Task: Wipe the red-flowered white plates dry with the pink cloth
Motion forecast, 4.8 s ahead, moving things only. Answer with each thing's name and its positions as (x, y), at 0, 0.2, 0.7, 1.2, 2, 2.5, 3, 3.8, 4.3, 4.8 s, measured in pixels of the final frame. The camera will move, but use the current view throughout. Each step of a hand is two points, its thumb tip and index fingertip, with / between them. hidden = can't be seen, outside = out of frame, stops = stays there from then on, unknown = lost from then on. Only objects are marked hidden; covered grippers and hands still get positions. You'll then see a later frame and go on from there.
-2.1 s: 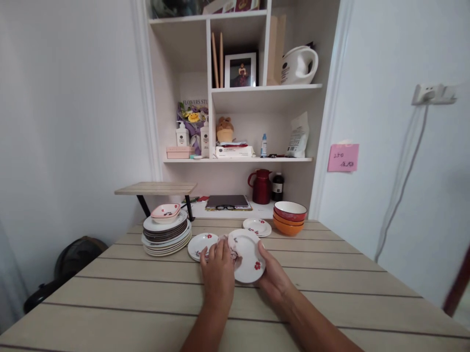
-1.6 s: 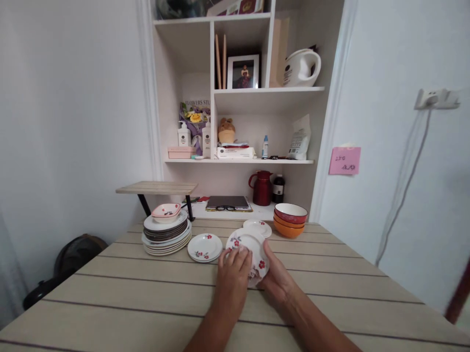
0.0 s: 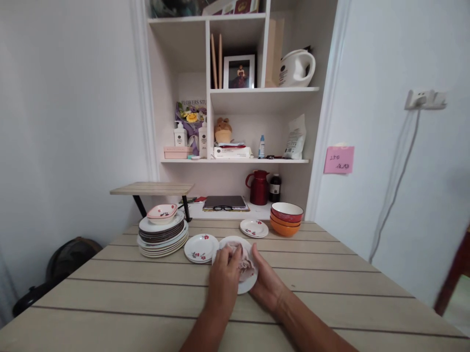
white plate with red flowers: (236, 265) (233, 268) (248, 253) (245, 259) (235, 262) (243, 253) (243, 256) (239, 259) (234, 267) (237, 262)
pink cloth: (243, 262) (244, 259) (249, 265) (252, 268) (226, 249) (236, 250) (246, 265) (248, 274) (227, 256) (240, 260)
left hand: (234, 264)/(242, 249) (238, 266)/(249, 252) (248, 272)/(259, 266) (254, 277)/(265, 268) (216, 255)/(221, 240) (219, 259)/(221, 237) (238, 275)/(249, 262) (235, 271)/(249, 264) (218, 256)/(223, 245) (229, 261)/(238, 251)
right hand: (250, 244)/(230, 251) (250, 244)/(229, 251) (267, 233)/(242, 240) (262, 237)/(239, 249) (246, 247)/(235, 246) (257, 239)/(240, 239) (256, 241)/(239, 246) (254, 242)/(232, 250) (247, 246)/(227, 252) (250, 244)/(231, 250)

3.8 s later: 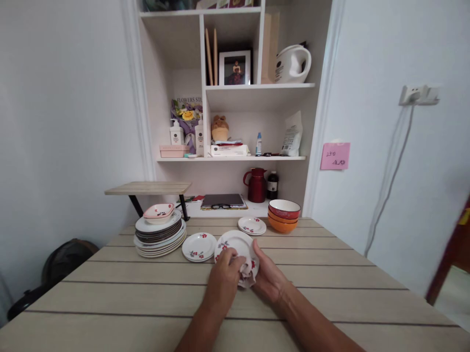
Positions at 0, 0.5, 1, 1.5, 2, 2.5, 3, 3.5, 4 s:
white plate with red flowers: (236, 257) (232, 265) (234, 260) (246, 248) (238, 255) (228, 277) (240, 256) (238, 261) (247, 250)
pink cloth: (245, 272) (225, 254) (237, 258) (239, 263) (222, 251) (235, 257) (250, 270) (251, 272) (242, 267)
left hand: (233, 269)/(247, 262) (215, 254)/(221, 243) (226, 259)/(235, 249) (227, 263)/(236, 251) (213, 254)/(217, 243) (225, 260)/(233, 246) (252, 272)/(261, 267) (253, 275)/(261, 270) (241, 268)/(250, 261)
right hand: (251, 240)/(230, 249) (245, 243)/(225, 250) (247, 242)/(229, 248) (264, 232)/(243, 235) (251, 239)/(233, 243) (241, 247)/(222, 254) (260, 235)/(237, 244) (249, 245)/(240, 245) (253, 241)/(245, 239)

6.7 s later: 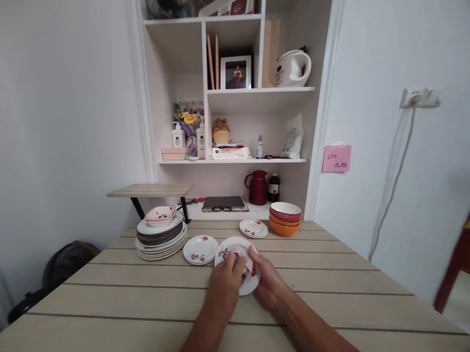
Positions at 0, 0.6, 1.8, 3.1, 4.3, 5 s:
white plate with red flowers: (238, 265) (240, 264) (251, 255) (242, 262) (237, 267) (231, 286)
pink cloth: (242, 263) (244, 270) (249, 262) (232, 254) stops
left hand: (235, 268)/(243, 259) (239, 271)/(246, 266) (258, 304)/(258, 267) (231, 260)/(236, 254) (224, 258)/(229, 249) (224, 256)/(227, 247)
right hand: (248, 246)/(240, 247) (249, 246)/(241, 246) (262, 239)/(245, 244) (254, 240)/(237, 246) (248, 244)/(232, 248) (240, 252)/(228, 253)

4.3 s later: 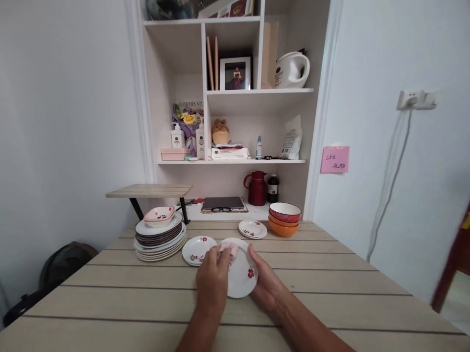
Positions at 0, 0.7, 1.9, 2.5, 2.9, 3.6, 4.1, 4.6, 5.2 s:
white plate with red flowers: (236, 268) (230, 287) hidden (231, 278) (234, 272) (250, 255) (249, 256) (250, 252) (249, 257)
pink cloth: (228, 252) (229, 253) (229, 254) (231, 257) (239, 262) (245, 256) (245, 258) (258, 267) (221, 243)
left hand: (224, 259)/(229, 250) (223, 257)/(226, 249) (232, 261)/(236, 256) (232, 260)/(237, 256) (251, 275)/(258, 279) (243, 279)/(250, 265) (242, 275)/(248, 258) (252, 278)/(258, 271) (215, 255)/(222, 246)
right hand: (247, 245)/(232, 249) (239, 253)/(228, 254) unknown

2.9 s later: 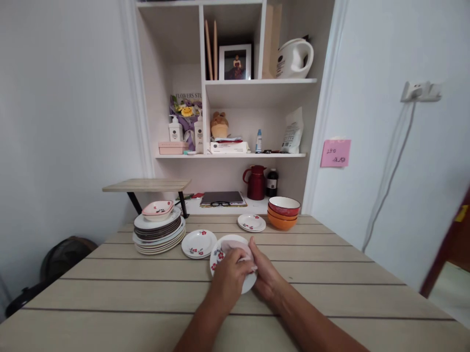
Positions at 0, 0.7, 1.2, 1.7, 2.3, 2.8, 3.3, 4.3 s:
white plate with red flowers: (234, 264) (249, 247) (248, 248) (249, 244) (248, 250) (243, 253) (248, 248) (245, 254)
pink cloth: (239, 254) (244, 248) (244, 250) (257, 259) (221, 236) (218, 231) (218, 228) (252, 257)
left hand: (250, 267)/(257, 271) (242, 271)/(249, 258) (241, 267)/(248, 250) (251, 269)/(257, 263) (215, 248)/(222, 239) (217, 247)/(221, 239) (219, 247)/(224, 240) (244, 267)/(254, 266)
right hand: (248, 238)/(232, 251) (259, 232)/(245, 234) (257, 232)/(244, 234) (261, 231)/(248, 232) (254, 235)/(248, 234) (251, 236)/(246, 235) (257, 232)/(253, 231) (254, 236)/(245, 239)

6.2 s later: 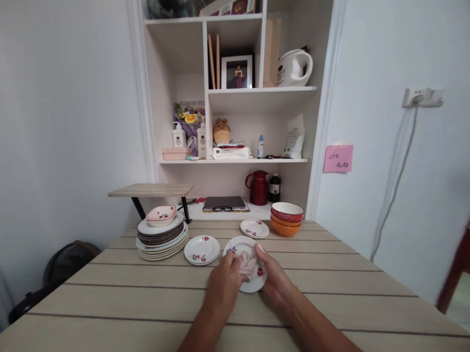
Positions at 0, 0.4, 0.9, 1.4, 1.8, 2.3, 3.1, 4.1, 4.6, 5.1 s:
white plate with red flowers: (245, 264) (242, 267) (246, 264) (247, 260) (255, 252) (261, 249) (262, 249) (251, 258) (251, 260) hidden
pink cloth: (246, 264) (231, 254) (243, 265) (247, 282) (229, 255) (244, 273) (233, 273) (251, 268) (243, 271) (244, 273)
left hand: (240, 278)/(243, 265) (231, 262)/(227, 252) (239, 265)/(233, 244) (239, 274)/(239, 259) (220, 263)/(229, 255) (246, 287)/(244, 286) (230, 275)/(225, 273) (249, 281)/(252, 279) (232, 275)/(244, 272) (236, 277)/(241, 278)
right hand: (252, 245)/(247, 247) (249, 246)/(239, 245) (253, 244)/(242, 247) (255, 244)/(250, 244) (266, 239)/(256, 238) (274, 237)/(264, 235) (274, 238)/(265, 237) (260, 242)/(249, 245) (258, 243)/(254, 244) unknown

